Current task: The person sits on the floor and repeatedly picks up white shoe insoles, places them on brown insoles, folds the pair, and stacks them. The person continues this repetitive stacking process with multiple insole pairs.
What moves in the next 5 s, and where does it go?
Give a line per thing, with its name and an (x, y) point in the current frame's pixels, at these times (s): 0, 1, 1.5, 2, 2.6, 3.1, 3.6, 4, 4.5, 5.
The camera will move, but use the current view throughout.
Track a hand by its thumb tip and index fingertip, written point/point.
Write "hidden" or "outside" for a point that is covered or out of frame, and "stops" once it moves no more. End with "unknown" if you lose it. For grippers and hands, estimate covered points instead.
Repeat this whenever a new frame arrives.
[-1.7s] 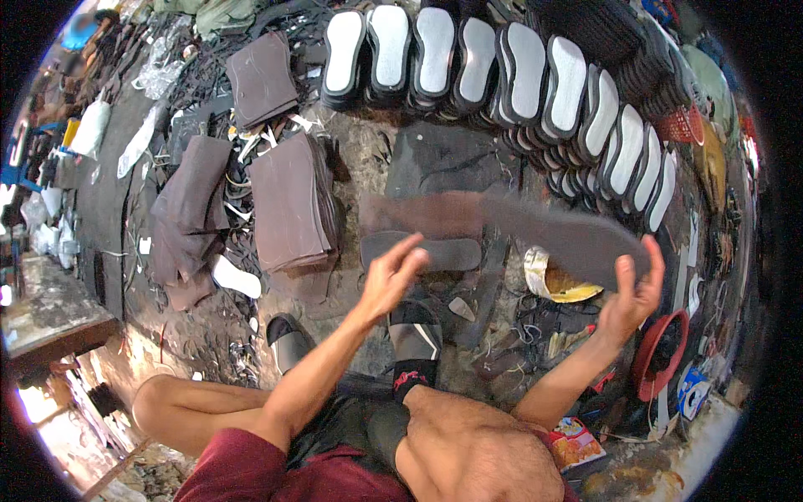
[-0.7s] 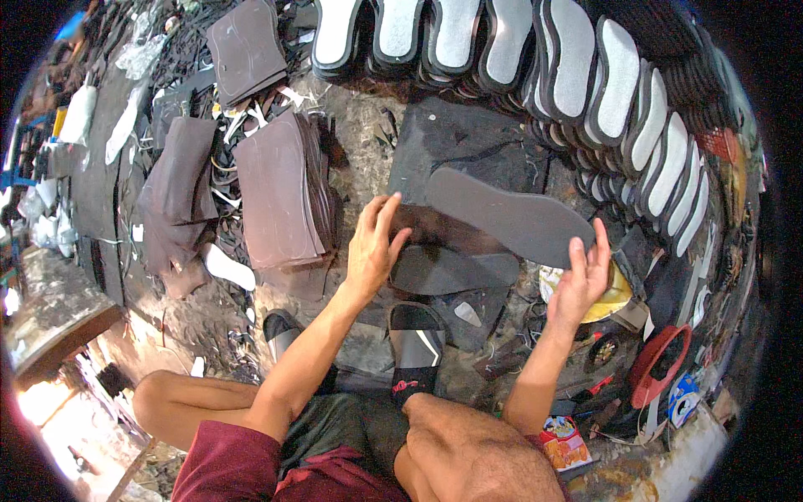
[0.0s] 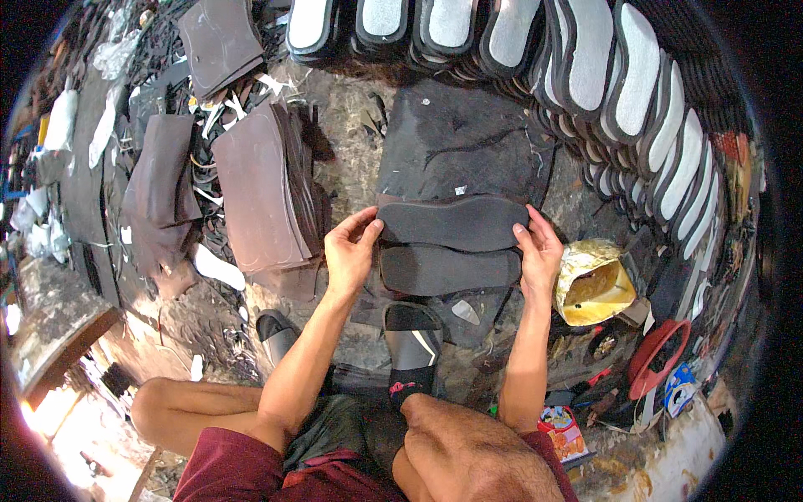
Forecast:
brown rectangular sheet: (449, 245) (447, 251) (384, 326) (398, 340) (402, 322) (252, 203) (153, 168) stops
black and white insole: (452, 223) (455, 232) (445, 263) (421, 332) hidden hidden hidden hidden hidden hidden
left hand: (380, 223)/(375, 209) (370, 205)/(377, 206) (298, 175)/(337, 249) (386, 347)/(376, 282) (383, 319)/(384, 271) (135, 229)/(147, 217) (231, 137)/(224, 124) (243, 132)/(238, 131) (246, 137)/(245, 126) (245, 131)/(241, 121)
right hand: (515, 228)/(527, 207) (506, 252)/(528, 243) (422, 331)/(444, 288) (452, 396)/(483, 404) (442, 359)/(463, 297) (522, 252)/(543, 208) (411, 281)/(419, 253) (440, 277)/(445, 253) (449, 285)/(455, 264) (431, 275)/(435, 254)

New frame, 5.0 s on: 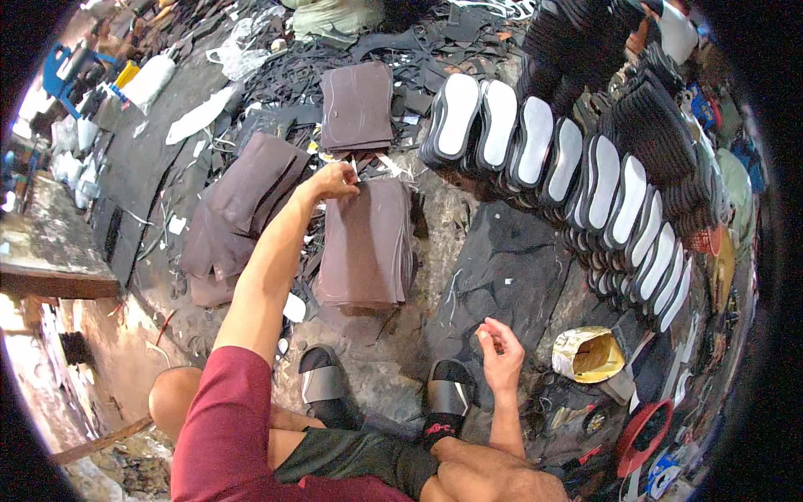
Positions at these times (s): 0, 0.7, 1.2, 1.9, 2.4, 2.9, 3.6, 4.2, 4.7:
brown rectangular sheet: (364, 241) (430, 328) (544, 314) stops
black and white insole: hidden hidden hidden (603, 197) (565, 183) (567, 262) (552, 353) (541, 369) (532, 365)
black and white insole: (602, 182) (602, 182) (602, 182) (614, 162) (592, 164) (596, 182) stops
left hand: (354, 190)/(351, 182) (460, 376)/(459, 358) (559, 223)/(554, 210) (579, 159)/(553, 152) (551, 182)/(546, 178) (552, 292)/(544, 278) (544, 339)/(546, 310) (531, 364)/(538, 336) (529, 360)/(533, 333)
right hand: (484, 333)/(488, 319) (451, 331)/(446, 311) (575, 241)/(602, 217) (621, 214)/(628, 185) (587, 197)/(603, 176) (592, 279)/(620, 265) (565, 327)/(582, 323) (566, 330)/(582, 315) (553, 315)/(564, 303)

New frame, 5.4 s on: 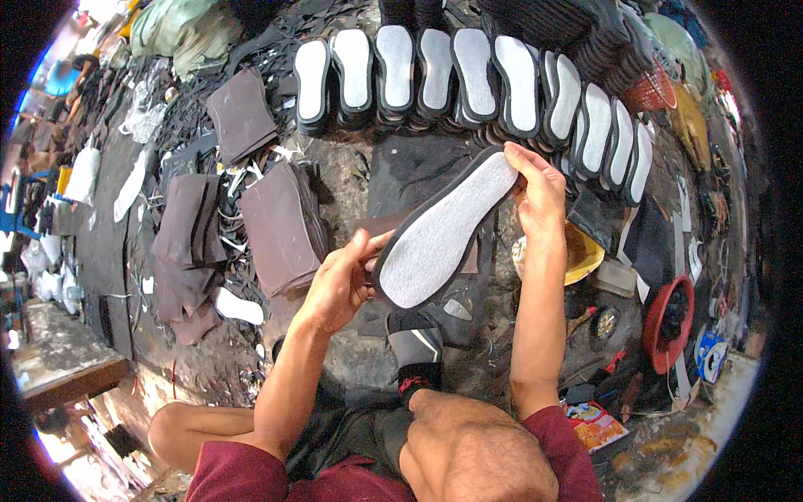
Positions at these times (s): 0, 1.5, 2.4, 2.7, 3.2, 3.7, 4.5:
brown rectangular sheet: (395, 232) (391, 195) (443, 236) (426, 237) (417, 248) (419, 251) (410, 242)
black and white insole: (445, 228) (572, 182) (550, 189) (513, 198) (418, 233) (418, 232) (416, 240)
left hand: (372, 237)/(395, 235) (363, 196)/(360, 171) (450, 282)/(432, 248) (413, 240)/(369, 216) (368, 236)/(359, 235) (367, 233)/(356, 231) (329, 206)/(348, 214)
right hand: (509, 151)/(507, 144) (615, 236)/(629, 227) (597, 237)/(611, 226) (569, 227)/(589, 211) (469, 228)/(477, 210) (467, 224)/(477, 209) (473, 260)/(480, 253)

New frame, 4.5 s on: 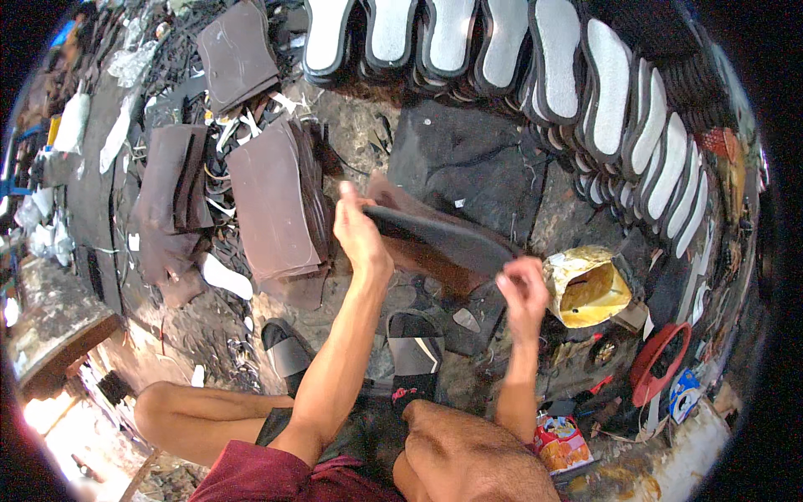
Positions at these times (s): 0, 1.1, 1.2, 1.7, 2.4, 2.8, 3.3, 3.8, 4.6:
brown rectangular sheet: (433, 245) (438, 351) (437, 349) (422, 367) (472, 243) stops
black and white insole: (439, 238) hidden hidden hidden (460, 270) stops
black and white insole: hidden hidden hidden hidden hidden hidden (503, 16) (521, 139) (461, 219)
left hand: (339, 183)/(361, 194) (421, 363)/(422, 274) (422, 362)/(425, 278) (453, 272)/(447, 255) (427, 267)/(422, 242) (518, 133)/(507, 113) (485, 19)/(484, 10) (451, 185)/(464, 122) (400, 220)/(391, 204)
right hand: (501, 278)/(509, 270) (481, 326)/(508, 311) (481, 321)/(507, 303) (471, 300)/(488, 256) (441, 292)/(452, 275) (532, 101)/(575, 59) (553, 92)/(586, 56) (619, 151)/(668, 94) (522, 220)/(535, 196)

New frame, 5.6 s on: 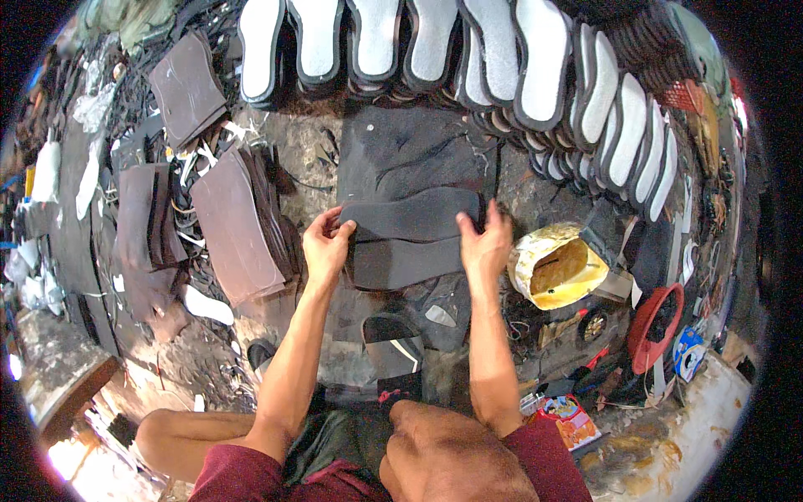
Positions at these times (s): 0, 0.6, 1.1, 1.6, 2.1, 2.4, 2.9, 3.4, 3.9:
brown rectangular sheet: (408, 240) (334, 357) (360, 429) (361, 386) (301, 350) (302, 339) (179, 207) (128, 184) (128, 184)
black and white insole: (412, 215) (394, 248) (359, 314) hidden hidden hidden hidden hidden hidden
brown rectangular sheet: (238, 226) (238, 226) (238, 226) (238, 226) (238, 226) (238, 226) (238, 226) (250, 225) (275, 287)
left hand: (348, 223)/(338, 207) (253, 205)/(288, 248) (354, 345)/(319, 264) (343, 316)/(354, 279) (316, 311)/(294, 257) (308, 334)/(257, 262) (110, 266)/(118, 252) (210, 188)/(211, 170) (331, 335)/(329, 316)
right hand: (457, 218)/(488, 199) (379, 352)/(382, 281) (401, 361)/(413, 354) (408, 327)/(412, 287) (341, 309)/(359, 209) (320, 324)/(307, 265) (358, 213)/(383, 149) (384, 254)/(390, 222) (342, 296)/(342, 257)

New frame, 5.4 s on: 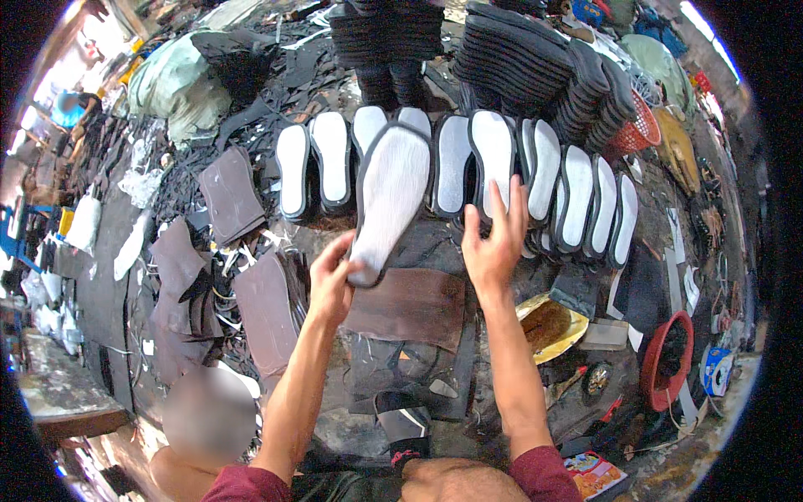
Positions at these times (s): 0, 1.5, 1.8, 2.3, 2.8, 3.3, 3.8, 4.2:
black and white insole: (391, 201) (530, 249) (473, 277) (402, 307) (402, 303) (401, 301) hidden hidden
brown rectangular sheet: (405, 307) (422, 307) (403, 320) (410, 330) (410, 330) (408, 329) (436, 326) (392, 301)
left hand: (360, 261)/(353, 230) (415, 328)/(406, 310) (368, 307)/(352, 280) (360, 317)/(348, 309) (362, 318)/(348, 312) (358, 321)/(339, 304) (405, 373)/(415, 341) (377, 359)/(369, 338)
right hand: (471, 212)/(496, 178) (585, 293)/(604, 280) (541, 293)/(558, 273) (461, 306)/(470, 291) (458, 306)/(471, 290) (458, 312)/(467, 302) (427, 339)/(436, 326) (420, 332)/(427, 300)

